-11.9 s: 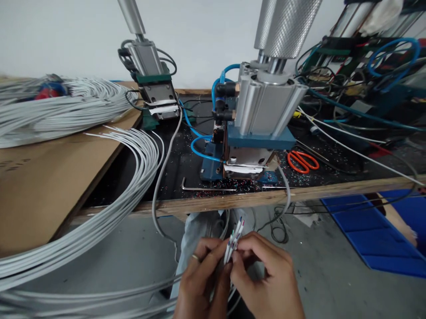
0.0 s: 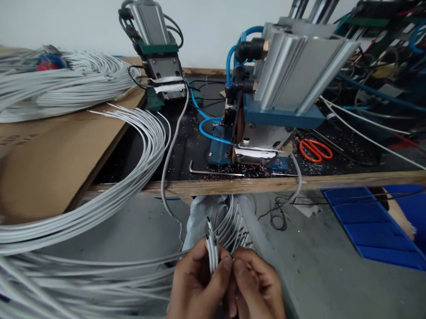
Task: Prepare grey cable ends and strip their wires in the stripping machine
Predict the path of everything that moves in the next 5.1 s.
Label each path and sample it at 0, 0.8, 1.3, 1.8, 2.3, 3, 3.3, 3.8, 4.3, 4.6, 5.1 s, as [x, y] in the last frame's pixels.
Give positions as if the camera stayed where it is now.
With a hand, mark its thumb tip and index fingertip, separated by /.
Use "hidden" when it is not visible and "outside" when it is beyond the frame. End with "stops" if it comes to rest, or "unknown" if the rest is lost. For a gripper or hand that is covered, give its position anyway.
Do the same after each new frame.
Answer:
bundle of grey cables: [213, 253] [216, 248] [219, 246] [215, 251] [217, 251] [218, 260] [221, 248] [222, 248] [222, 247] [213, 237] [200, 217]
single grey cable: [234, 270] [237, 276] [238, 279] [236, 273] [236, 270] [239, 274] [242, 268] [241, 266] [242, 266] [240, 262] [264, 196]
left hand: [234, 254]/[230, 269] [238, 251]/[232, 262] [241, 251]/[238, 261] [240, 244]/[237, 260] [242, 244]/[232, 263] [241, 246]/[241, 257] [246, 242]/[241, 255] [244, 243]/[235, 260] [245, 243]/[240, 252] [238, 235]/[231, 248] unknown
right hand: [237, 260]/[218, 275] [238, 256]/[222, 274] [237, 258]/[217, 266] [236, 254]/[223, 274] [239, 254]/[227, 278] [239, 252]/[226, 274] [244, 250]/[231, 272] [245, 249]/[233, 271] [243, 247]/[230, 269] [243, 249]/[233, 246] [255, 197]/[249, 182]

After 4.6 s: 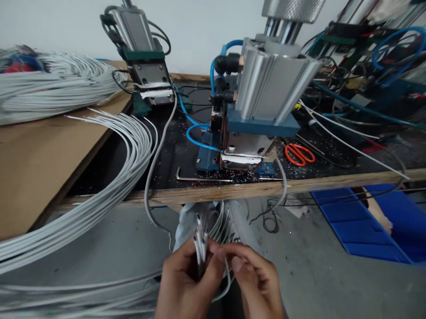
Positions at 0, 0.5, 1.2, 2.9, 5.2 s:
bundle of grey cables: [200, 249] [184, 230] [130, 168] [127, 179] hidden
single grey cable: [228, 275] [250, 204] [247, 182] [248, 179] [239, 234]
right hand: [232, 260]/[222, 257] [242, 205]/[236, 190] [250, 177]/[241, 166] [251, 176]/[241, 166] [251, 255]/[231, 243]

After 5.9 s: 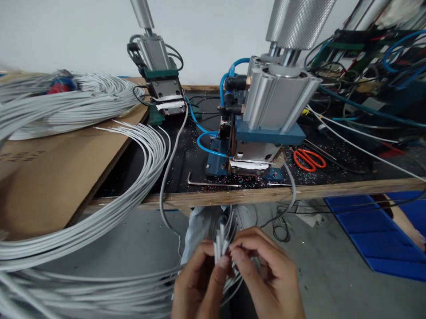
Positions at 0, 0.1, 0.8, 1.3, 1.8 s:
bundle of grey cables: hidden [207, 241] [209, 249] [210, 255] [201, 257]
single grey cable: [232, 261] [240, 260] [234, 274] [230, 285] [224, 285]
right hand: [237, 250]/[230, 260] [252, 247]/[241, 254] unknown

